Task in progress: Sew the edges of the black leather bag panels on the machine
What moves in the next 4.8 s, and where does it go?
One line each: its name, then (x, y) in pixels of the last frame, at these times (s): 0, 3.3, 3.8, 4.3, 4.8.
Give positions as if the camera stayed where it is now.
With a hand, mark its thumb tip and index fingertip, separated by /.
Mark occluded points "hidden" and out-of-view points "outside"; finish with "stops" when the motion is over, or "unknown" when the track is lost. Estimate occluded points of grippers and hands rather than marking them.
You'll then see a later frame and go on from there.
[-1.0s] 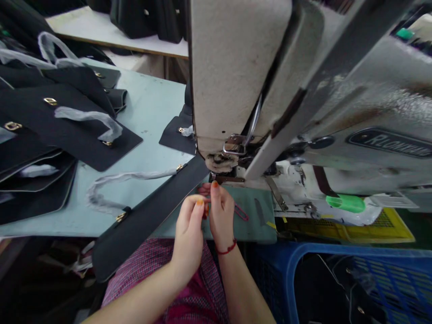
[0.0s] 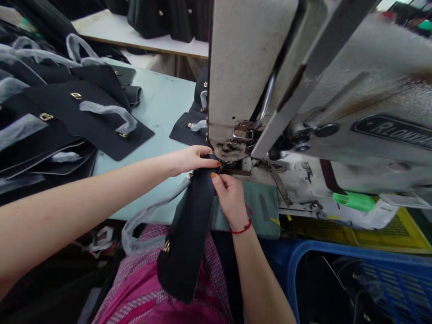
black leather bag panel with wrapped handle: (190, 229) hidden (115, 257) (165, 259) (186, 109)
right hand: (213, 175)/(218, 192) (241, 254)/(236, 242) (201, 266)/(195, 263) (191, 252)/(181, 242) (161, 135)/(177, 139)

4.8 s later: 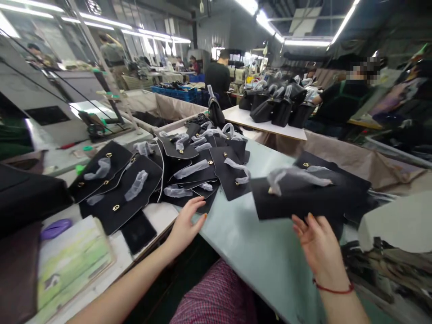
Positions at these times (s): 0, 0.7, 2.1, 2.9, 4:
black leather bag panel with wrapped handle: (307, 193) (319, 206) (319, 206) hidden hidden
black leather bag panel with wrapped handle: (232, 173) (251, 211) (304, 240) (313, 237) (309, 228)
left hand: (206, 214)/(208, 203) (241, 212)/(243, 207) (304, 264)/(296, 258) (326, 238)/(315, 229) (322, 246)/(315, 246)
right hand: (304, 217)/(306, 220) (305, 308)/(284, 289) (333, 306)/(314, 318) (345, 268)/(323, 272) (337, 262)/(316, 268)

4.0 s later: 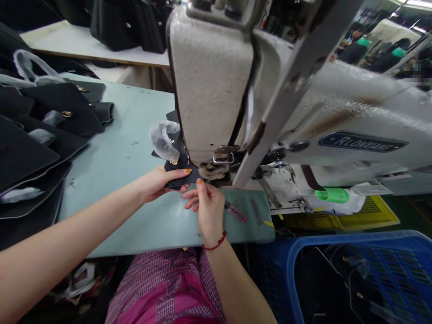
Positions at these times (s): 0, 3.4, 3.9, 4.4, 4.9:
black leather bag panel with wrapped handle: (180, 162) (180, 186) (180, 186) (150, 196) (147, 194)
left hand: (190, 173)/(191, 176) (201, 139)/(209, 136) (193, 106)/(203, 108) (169, 246)/(170, 228) (180, 205)/(186, 190)

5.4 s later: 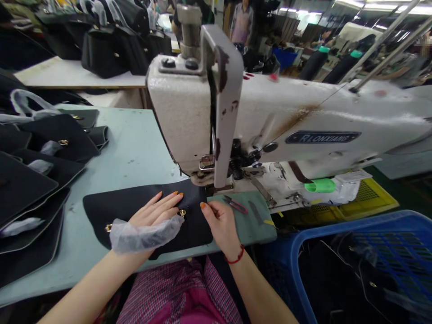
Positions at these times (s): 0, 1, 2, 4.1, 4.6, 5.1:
black leather bag panel with wrapped handle: (149, 219) (150, 204) (151, 208) (152, 200) (159, 198) (156, 196)
left hand: (173, 218)/(179, 211) (172, 202)/(177, 199) (175, 200)/(176, 183) unknown
right hand: (202, 204)/(209, 220) (203, 213)/(204, 229) (202, 218)/(199, 233) (199, 191)/(202, 212) (198, 188)/(201, 209) (200, 189)/(200, 206)

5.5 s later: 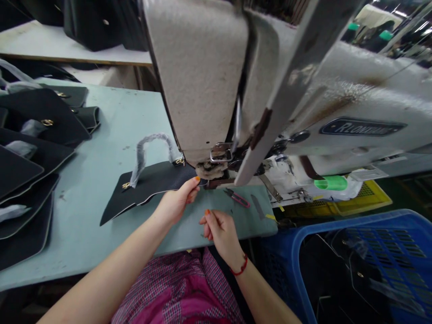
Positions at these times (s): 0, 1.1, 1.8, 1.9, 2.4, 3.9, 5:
black leather bag panel with wrapped handle: (150, 186) (152, 197) (170, 221) (159, 220) (160, 241) (194, 247) (194, 239)
left hand: (200, 180)/(191, 194) (199, 175)/(199, 187) (178, 186)/(183, 182) (180, 169)/(183, 163) unknown
right hand: (206, 210)/(199, 226) (202, 222)/(198, 238) (201, 186)/(189, 197) (194, 183)/(187, 198) (195, 186)/(199, 205) (207, 232)/(206, 243) (206, 210)/(207, 227)

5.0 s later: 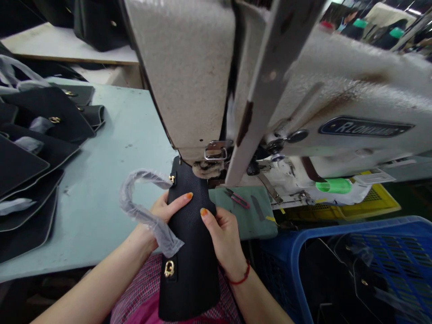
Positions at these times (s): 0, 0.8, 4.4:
black leather bag panel with wrapped handle: (191, 238) (190, 217) (171, 191)
right hand: (204, 210)/(204, 226) (201, 185)/(201, 200) (195, 184)/(189, 201)

